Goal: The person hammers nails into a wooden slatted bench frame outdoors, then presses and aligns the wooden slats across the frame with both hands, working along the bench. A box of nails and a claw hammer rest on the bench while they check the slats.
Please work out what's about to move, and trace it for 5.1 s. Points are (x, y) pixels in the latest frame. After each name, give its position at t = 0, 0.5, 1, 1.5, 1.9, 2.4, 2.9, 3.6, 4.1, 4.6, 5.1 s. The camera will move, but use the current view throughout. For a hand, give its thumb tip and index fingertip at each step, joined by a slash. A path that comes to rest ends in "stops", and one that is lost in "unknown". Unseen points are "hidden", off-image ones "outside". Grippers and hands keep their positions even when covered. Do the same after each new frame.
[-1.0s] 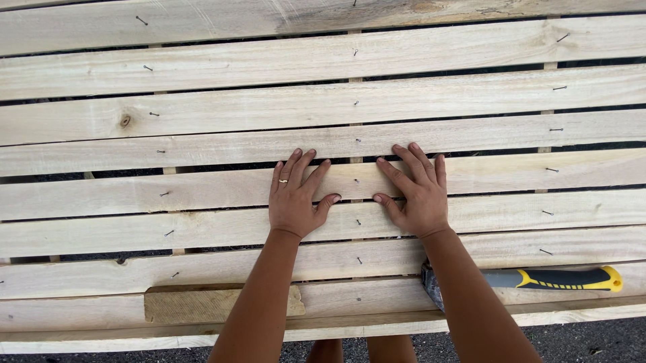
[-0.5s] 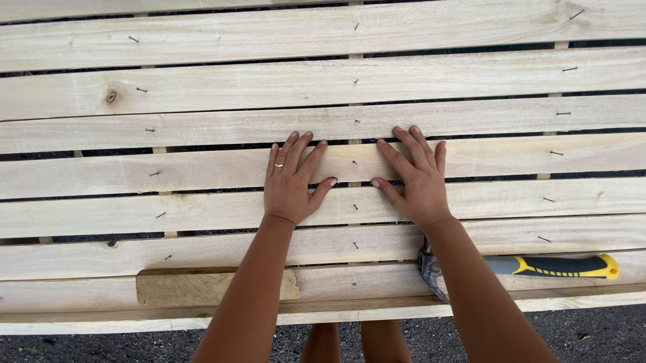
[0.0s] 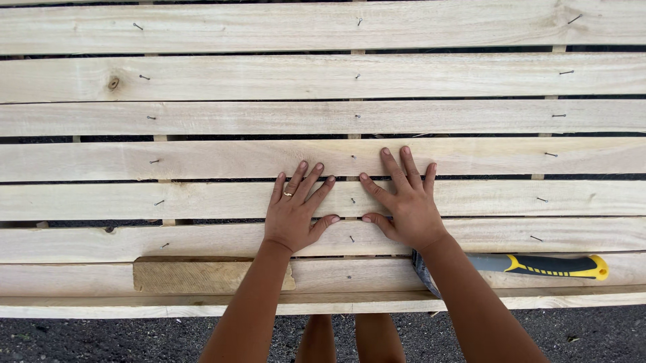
left hand: (339, 218)/(332, 180) (338, 211)/(332, 173) (342, 247)/(340, 208) (341, 253)/(334, 211) (342, 254)/(335, 210) (340, 254)/(336, 212) (342, 249)/(336, 208) (326, 99)/(320, 62) (323, 46)/(311, 11) (319, 78)/(309, 44) outside
right hand: (360, 220)/(359, 178) (360, 216)/(357, 175) (367, 253)/(368, 213) (368, 251)/(371, 214) (366, 256)/(371, 215) (365, 254)/(370, 214) (363, 251)/(370, 213) (389, 101)/(396, 75) outside outside outside

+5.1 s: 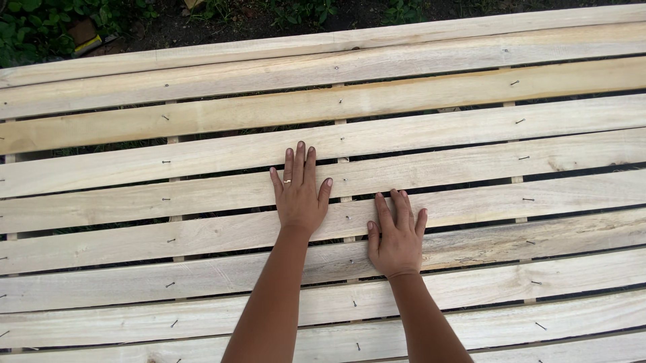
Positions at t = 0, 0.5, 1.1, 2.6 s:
left hand: (329, 177)/(311, 147) (327, 171)/(312, 139) (324, 179)/(309, 149) (323, 184)/(316, 163)
right hand: (372, 221)/(380, 195) (373, 231)/(380, 205) (364, 187)/(370, 161) (367, 175)/(366, 156)

